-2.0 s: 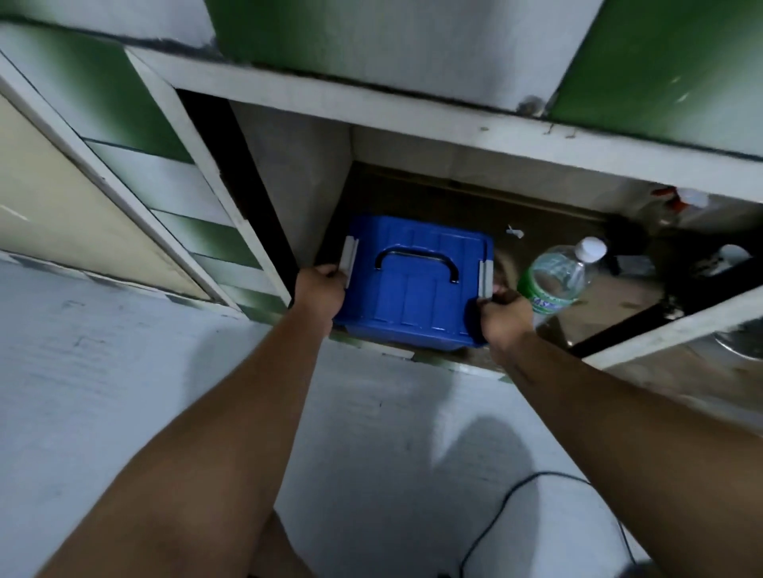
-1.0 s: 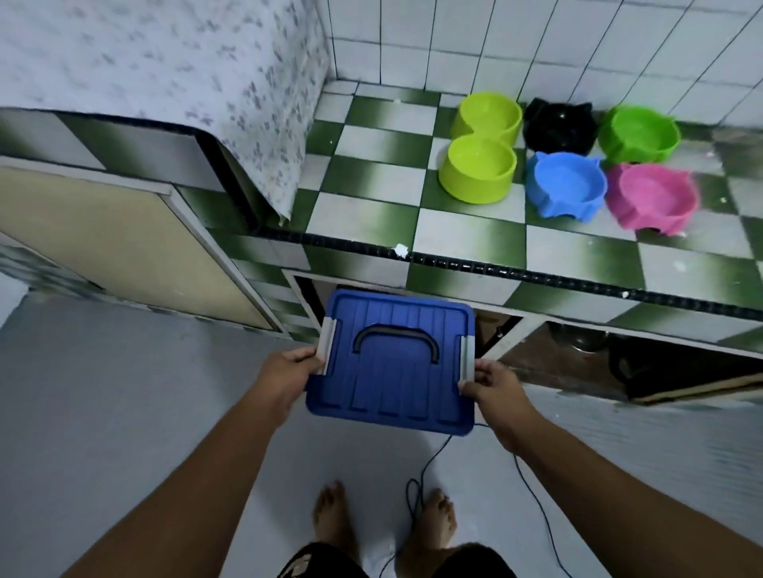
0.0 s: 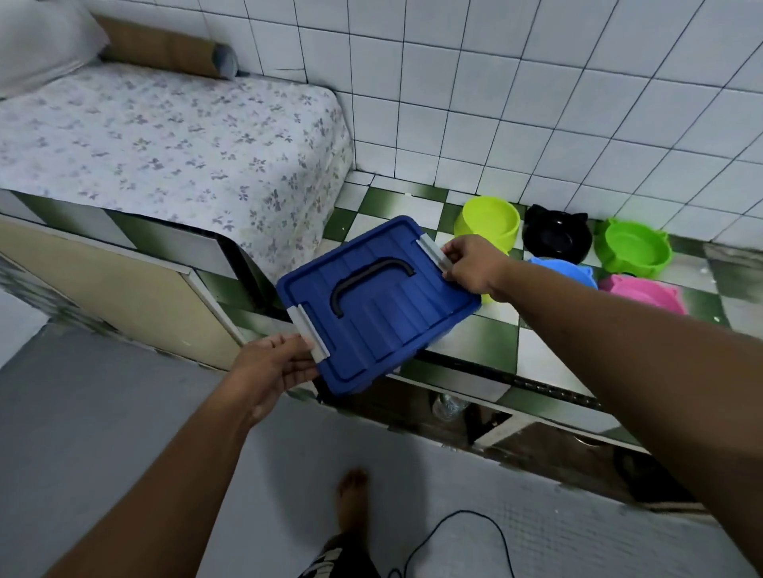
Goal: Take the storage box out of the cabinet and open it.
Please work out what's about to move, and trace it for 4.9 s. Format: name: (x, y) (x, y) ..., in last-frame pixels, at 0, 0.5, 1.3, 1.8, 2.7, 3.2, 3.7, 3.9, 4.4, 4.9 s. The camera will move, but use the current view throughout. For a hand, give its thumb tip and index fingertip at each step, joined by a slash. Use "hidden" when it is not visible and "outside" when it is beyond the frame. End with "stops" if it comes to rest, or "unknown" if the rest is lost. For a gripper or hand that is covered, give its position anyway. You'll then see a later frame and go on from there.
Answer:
blue plastic storage box: (381, 311) (374, 263) (380, 236) (372, 242) stops
blue lid with black handle: (379, 303) (373, 250) (379, 218) (360, 213) stops
clear water bottle with green label: (448, 406) (448, 406) (448, 406) (448, 406) (448, 406) (448, 406) (453, 396) (452, 396) (451, 418) (482, 465)
left hand: (313, 344)/(315, 346) (352, 291)/(349, 294) (368, 252)/(372, 258) (424, 313)/(423, 306) (449, 442)/(444, 433) (438, 431)/(429, 420) (446, 420)/(449, 398) (449, 423)/(450, 401) (448, 444)/(448, 416) (474, 502)/(467, 459)
right hand: (444, 274)/(441, 267) (418, 201)/(408, 192) (414, 180)/(409, 167) (472, 261)/(482, 242) (497, 462)/(503, 455) (450, 413)/(462, 395) (447, 400)/(461, 379) (448, 402)/(459, 380) (451, 424)/(461, 399) (485, 473)/(496, 433)

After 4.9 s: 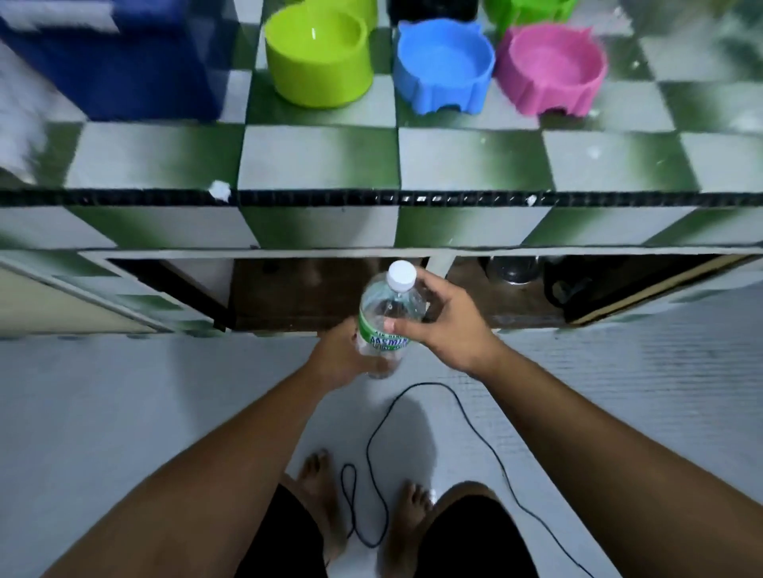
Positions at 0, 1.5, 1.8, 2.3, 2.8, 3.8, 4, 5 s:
clear water bottle with green label: (389, 322) outside outside outside outside outside outside hidden
left hand: (395, 367)/(381, 326) outside outside outside outside outside outside outside
right hand: (388, 327)/(397, 277) outside outside outside outside outside outside outside

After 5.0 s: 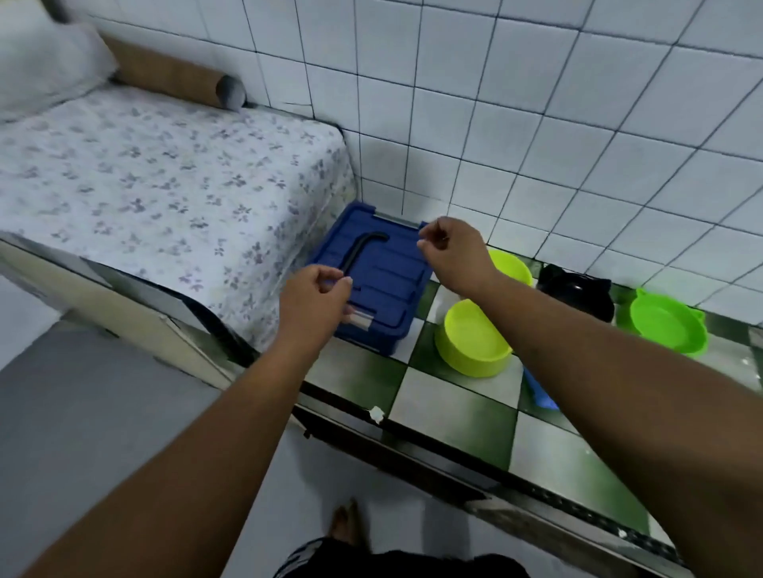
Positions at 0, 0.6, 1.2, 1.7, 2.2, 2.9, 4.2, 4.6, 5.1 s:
blue lid with black handle: (371, 267) (371, 267) (371, 267) (371, 267) (371, 267) (366, 273) (356, 225) (282, 195) (209, 190)
left hand: (346, 279)/(342, 282) (340, 299)/(328, 313) (340, 300)/(331, 310) (339, 306)/(334, 310) (330, 320)/(332, 309) (295, 273)/(291, 271) (286, 212)/(285, 215) (199, 177)/(198, 175) (115, 191)/(122, 183)
right hand: (423, 242)/(423, 240) (402, 218)/(398, 220) (401, 221)/(395, 215) (400, 222)/(394, 214) (405, 221)/(398, 211) (399, 215)/(409, 214) (432, 199)/(429, 213) (356, 163)/(359, 179) (268, 177)/(276, 173)

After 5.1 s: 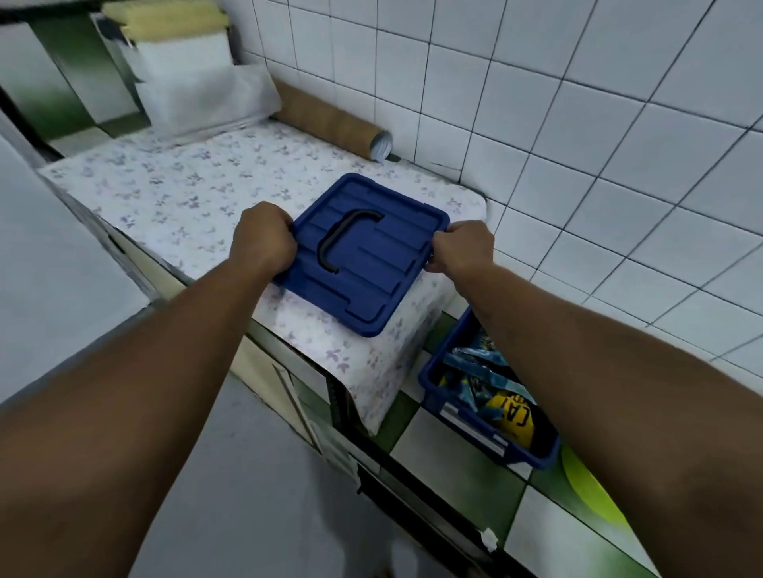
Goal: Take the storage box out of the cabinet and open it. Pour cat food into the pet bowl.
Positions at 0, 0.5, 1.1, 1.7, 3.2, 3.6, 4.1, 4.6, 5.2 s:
blue lid with black handle: (359, 251) (350, 252) (340, 247) stops
light blue cat food bag: (489, 365) (489, 365) (489, 365) (496, 359) (513, 332) (535, 310) (613, 323) (692, 342) outside
left hand: (273, 241)/(286, 237) (265, 244)/(287, 239) (400, 237)/(399, 224) (475, 378)/(484, 348) (479, 308)/(480, 296) (514, 345)/(509, 302) (584, 350)/(588, 313) (669, 366)/(663, 327) outside
right hand: (425, 252)/(435, 249) (419, 242)/(425, 249) (466, 255)/(468, 266) (520, 399)/(527, 371) (569, 318)/(555, 316) (591, 289)/(582, 283) (698, 304)/(691, 295) (758, 320)/outside outside

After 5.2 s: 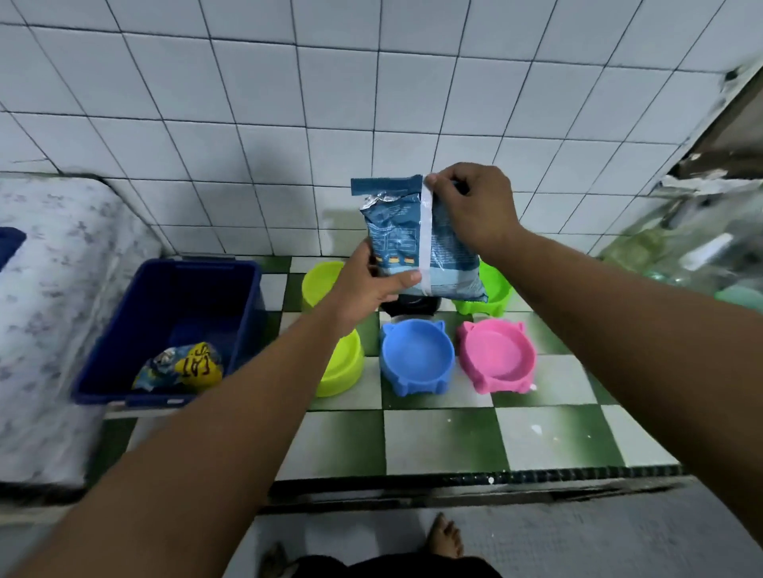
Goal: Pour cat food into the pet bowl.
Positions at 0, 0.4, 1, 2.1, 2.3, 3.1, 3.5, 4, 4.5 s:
light blue cat food bag: (423, 241) (489, 256) (491, 257) (476, 262) (473, 264) (474, 266) (476, 263) (472, 265) (469, 265)
left hand: (420, 274)/(400, 245) (486, 284)/(465, 263) (498, 286)/(493, 281) (489, 269)/(495, 275) (484, 269)/(491, 276) (476, 259)/(486, 273) (482, 266)/(488, 274) (478, 264)/(488, 268) (469, 259)/(484, 266)
right hand: (430, 177)/(431, 192) (495, 198)/(495, 214) (477, 207)/(482, 220) (441, 223)/(453, 220) (433, 227)/(447, 223) (429, 229)/(441, 223) (430, 229)/(445, 221) (425, 232)/(439, 224) (424, 235)/(436, 226)

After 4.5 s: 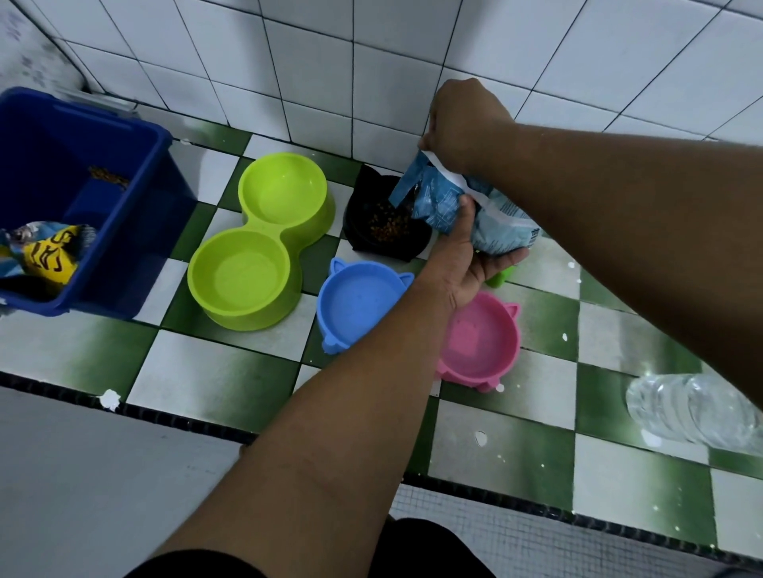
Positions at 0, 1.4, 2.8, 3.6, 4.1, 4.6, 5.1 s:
light blue cat food bag: (471, 207) (474, 200) (578, 244) (577, 242) (579, 243) (580, 240) (575, 235)
left hand: (472, 198)/(493, 215) (481, 192)/(496, 214) (587, 244)/(584, 256) (573, 223)/(589, 248) (577, 229)/(594, 252) (577, 226)/(605, 253) (572, 223)/(601, 247)
right hand: (420, 144)/(441, 133) (429, 126)/(454, 118) (535, 176)/(560, 171) (533, 164)/(554, 165) (537, 167)/(556, 168) (539, 168)/(560, 167) (532, 164)/(551, 159)

